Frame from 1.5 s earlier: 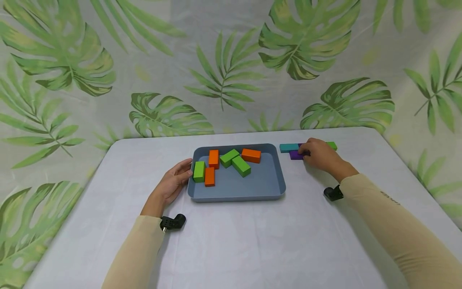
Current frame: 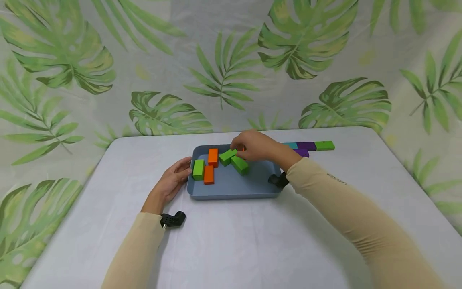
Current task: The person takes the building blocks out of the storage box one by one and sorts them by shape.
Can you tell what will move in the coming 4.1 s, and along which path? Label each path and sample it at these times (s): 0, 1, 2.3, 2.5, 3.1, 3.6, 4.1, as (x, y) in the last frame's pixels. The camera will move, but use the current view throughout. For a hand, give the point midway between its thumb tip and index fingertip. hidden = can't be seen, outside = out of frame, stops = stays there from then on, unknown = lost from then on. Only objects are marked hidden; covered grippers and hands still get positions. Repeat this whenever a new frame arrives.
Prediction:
flat orange block: (209, 175) (207, 176) (213, 173) (213, 174) (215, 173) (221, 171) (231, 169)
right hand: (238, 153) (213, 173) (215, 175) (215, 173) (218, 173) (222, 171) (233, 168)

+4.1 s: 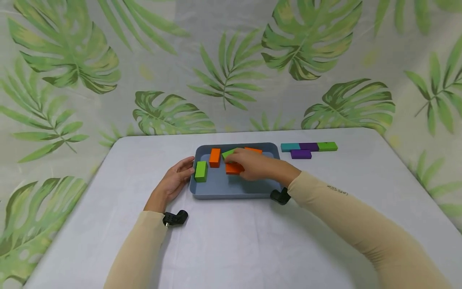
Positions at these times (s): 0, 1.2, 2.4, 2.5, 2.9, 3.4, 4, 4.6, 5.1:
flat orange block: (234, 169) (321, 158) (325, 159) (324, 158) (320, 157) (319, 155) stops
right hand: (235, 168) (321, 158) (327, 159) (327, 158) (322, 157) (316, 157) (315, 156) (314, 153) (291, 145)

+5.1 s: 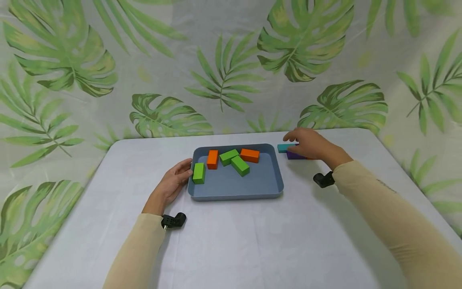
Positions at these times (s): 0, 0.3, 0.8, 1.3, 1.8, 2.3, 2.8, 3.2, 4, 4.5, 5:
thick orange block: (250, 156) (250, 156) (247, 155) (245, 158) (249, 157) (270, 143) (299, 143) (300, 162) (295, 176) stops
right hand: (287, 145) (268, 145) (249, 155) (246, 159) (250, 156) (268, 144) (296, 145) (298, 163) (293, 175) stops

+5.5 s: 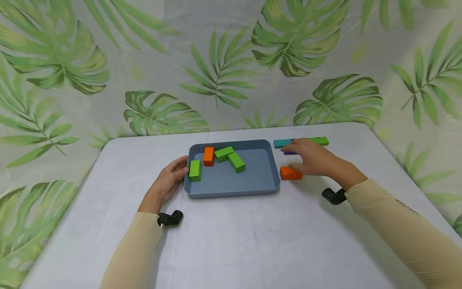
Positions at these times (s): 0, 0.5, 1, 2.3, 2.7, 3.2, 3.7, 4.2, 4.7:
thick green block: (237, 161) (237, 161) (237, 163) (236, 160) (241, 153) (281, 144) (321, 158) (317, 170) (314, 170)
right hand: (287, 159) (255, 145) (236, 157) (238, 160) (243, 155) (279, 146) (321, 159) (316, 168) (312, 170)

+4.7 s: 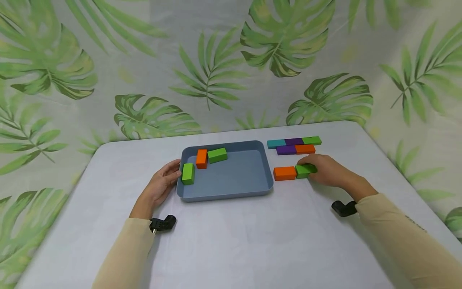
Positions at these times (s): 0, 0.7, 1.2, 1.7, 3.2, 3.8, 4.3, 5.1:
thick green block: (217, 155) (217, 155) (217, 155) (217, 155) (217, 157) (252, 145) (292, 147) (327, 168)
right hand: (304, 170) (302, 167) (279, 147) (230, 149) (222, 154) (253, 144) (292, 148) (328, 166)

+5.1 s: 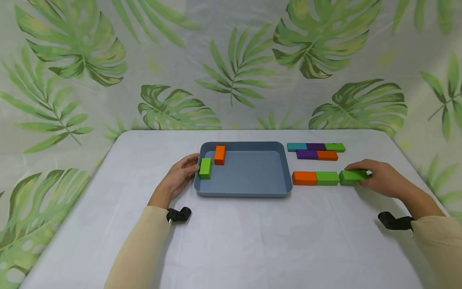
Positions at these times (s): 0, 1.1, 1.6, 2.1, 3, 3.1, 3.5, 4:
thick orange block: (219, 155) (219, 155) (219, 155) (219, 157) (227, 165) (227, 165) (236, 154) (293, 140)
right hand: (353, 175) (315, 160) (251, 149) (224, 155) (233, 165) (234, 165) (240, 156) (292, 144)

